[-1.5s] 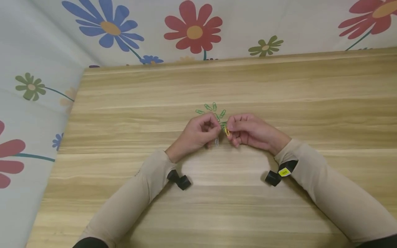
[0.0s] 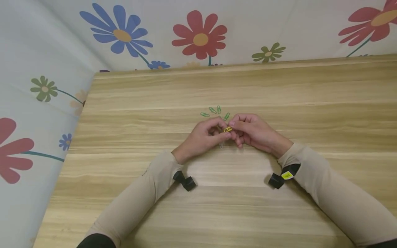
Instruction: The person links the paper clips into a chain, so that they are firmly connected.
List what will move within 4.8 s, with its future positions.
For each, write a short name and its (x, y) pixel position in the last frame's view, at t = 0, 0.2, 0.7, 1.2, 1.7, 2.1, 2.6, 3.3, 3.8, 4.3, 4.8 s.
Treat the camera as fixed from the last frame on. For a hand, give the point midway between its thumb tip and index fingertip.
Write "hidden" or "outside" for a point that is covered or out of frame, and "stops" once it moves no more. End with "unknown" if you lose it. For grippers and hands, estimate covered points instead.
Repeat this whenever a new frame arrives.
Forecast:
green and yellow paper clip chain: (227, 130) (228, 129) (228, 123) (204, 106) (205, 104) (206, 106) (206, 106) (215, 109) (219, 113) stops
yellow paper clip: (228, 130) (229, 128) (230, 123) (204, 104) (205, 103) (207, 104) (206, 104) (215, 109) (220, 113) stops
green paper clip: (227, 126) (227, 126) (227, 126) (227, 126) (227, 126) (225, 126) (225, 119) (225, 109) (223, 112) (222, 111) (225, 106)
left hand: (225, 134) (224, 134) (220, 126) (199, 108) (199, 107) (201, 109) (202, 108) (208, 113) (212, 117) stops
right hand: (226, 127) (227, 125) (230, 121) (228, 115) (222, 123) (224, 127) (224, 130) (221, 110) (218, 116) (220, 113) (224, 107)

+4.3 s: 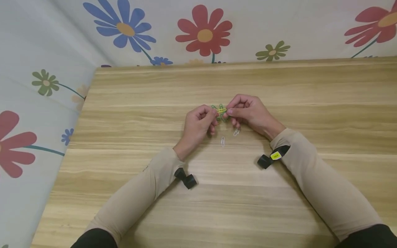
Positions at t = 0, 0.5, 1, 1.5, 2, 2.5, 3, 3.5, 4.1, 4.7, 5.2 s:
green and yellow paper clip chain: (221, 111) (222, 111) (224, 115) (220, 113) (208, 105) (208, 105) (211, 106) (217, 109) (225, 115) (225, 115) (227, 118)
green paper clip: (225, 110) (228, 105) (225, 114) (217, 106) (208, 99) (208, 100) (211, 101) (218, 108) hidden hidden hidden
green paper clip: (228, 115) (228, 115) (228, 115) (228, 115) (228, 115) (233, 112) (237, 108) (234, 109) (230, 113) stops
left hand: (213, 114) (213, 114) (220, 120) (217, 117) (207, 108) (207, 109) (209, 111) (216, 118) (220, 125) (221, 122) (222, 125)
right hand: (223, 111) (227, 105) (222, 112) (228, 99) (224, 113) (231, 120) (235, 114) (228, 105) (224, 110) stops

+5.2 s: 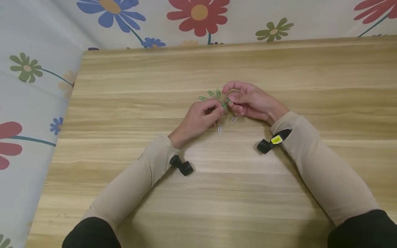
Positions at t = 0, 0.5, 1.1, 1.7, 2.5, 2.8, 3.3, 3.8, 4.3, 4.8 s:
green and yellow paper clip chain: (224, 106) (224, 106) (223, 102) (223, 111) (224, 117) (223, 119) (211, 114) (206, 110) (204, 111) (202, 113)
green paper clip: (228, 103) (227, 102) (227, 103) (230, 101) (228, 112) (228, 112) hidden hidden hidden hidden
left hand: (219, 113) (219, 113) (217, 110) (218, 114) (220, 115) (221, 117) (209, 111) (199, 115) (199, 110) (198, 107)
right hand: (222, 96) (222, 96) (223, 100) (230, 92) (227, 103) (226, 104) (226, 99) (223, 103) (217, 107) (211, 113)

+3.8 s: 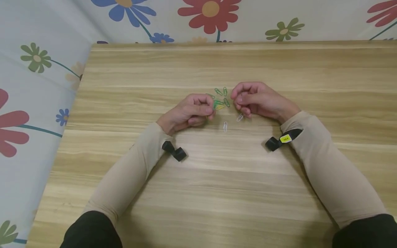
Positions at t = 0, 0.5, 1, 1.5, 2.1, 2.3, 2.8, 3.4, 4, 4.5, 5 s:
green and yellow paper clip chain: (215, 107) (211, 109) (209, 110) (209, 111) (212, 106) (214, 106) (215, 105) (210, 103) (219, 111) (213, 113) (206, 105)
yellow paper clip: (221, 107) (221, 107) (221, 109) (226, 102) (233, 93) (228, 93) (227, 94) (226, 98) (226, 102) (224, 102) (214, 95)
left hand: (207, 112) (207, 107) (206, 104) (207, 103) (211, 105) (213, 105) (214, 104) (210, 103) (219, 108) (215, 110) (206, 102)
right hand: (230, 101) (224, 105) (218, 111) (219, 114) (230, 93) (225, 93) (225, 94) (223, 101) (224, 99) stops

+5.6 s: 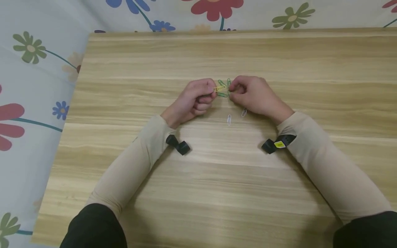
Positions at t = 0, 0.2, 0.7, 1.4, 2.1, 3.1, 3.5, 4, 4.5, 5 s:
green and yellow paper clip chain: (216, 90) (216, 88) (225, 90) (227, 90) (229, 89) (222, 104) (221, 102) (223, 103) (215, 106) (214, 89)
yellow paper clip: (219, 88) (217, 87) (227, 89) (228, 88) (229, 88) (231, 91) (229, 92) (227, 96) hidden hidden
green paper clip: (230, 94) (232, 91) (238, 83) (233, 83) (233, 83) (232, 83) (230, 83) (228, 86) (226, 85) (219, 78)
left hand: (209, 93) (209, 92) (218, 95) (220, 97) (222, 97) (227, 96) (219, 91) (223, 98) (223, 97) (210, 91)
right hand: (226, 94) (228, 97) (234, 87) (230, 88) (230, 88) (229, 86) (229, 87) (224, 89) stops

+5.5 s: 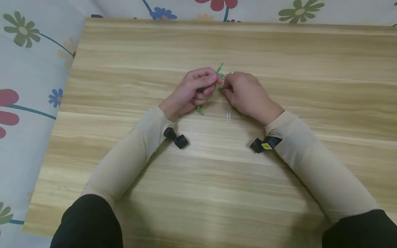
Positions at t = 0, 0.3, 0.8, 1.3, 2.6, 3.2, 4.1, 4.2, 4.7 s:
green and yellow paper clip chain: (211, 88) (211, 86) (223, 73) (227, 85) (215, 97) (212, 99) (215, 102) (208, 101) (199, 99)
green paper clip: (220, 68) (220, 69) (226, 67) (227, 84) (228, 82) (225, 86) hidden hidden hidden
green paper clip: (222, 90) (227, 84) (235, 74) (235, 75) (235, 77) (231, 79) (228, 78) hidden hidden
left hand: (213, 81) (213, 83) (219, 82) (221, 92) (213, 106) (182, 116) (222, 86) (215, 82) (205, 73)
right hand: (222, 92) (229, 88) (232, 78) (232, 79) (233, 79) (228, 78) (227, 77) (228, 75) (240, 111)

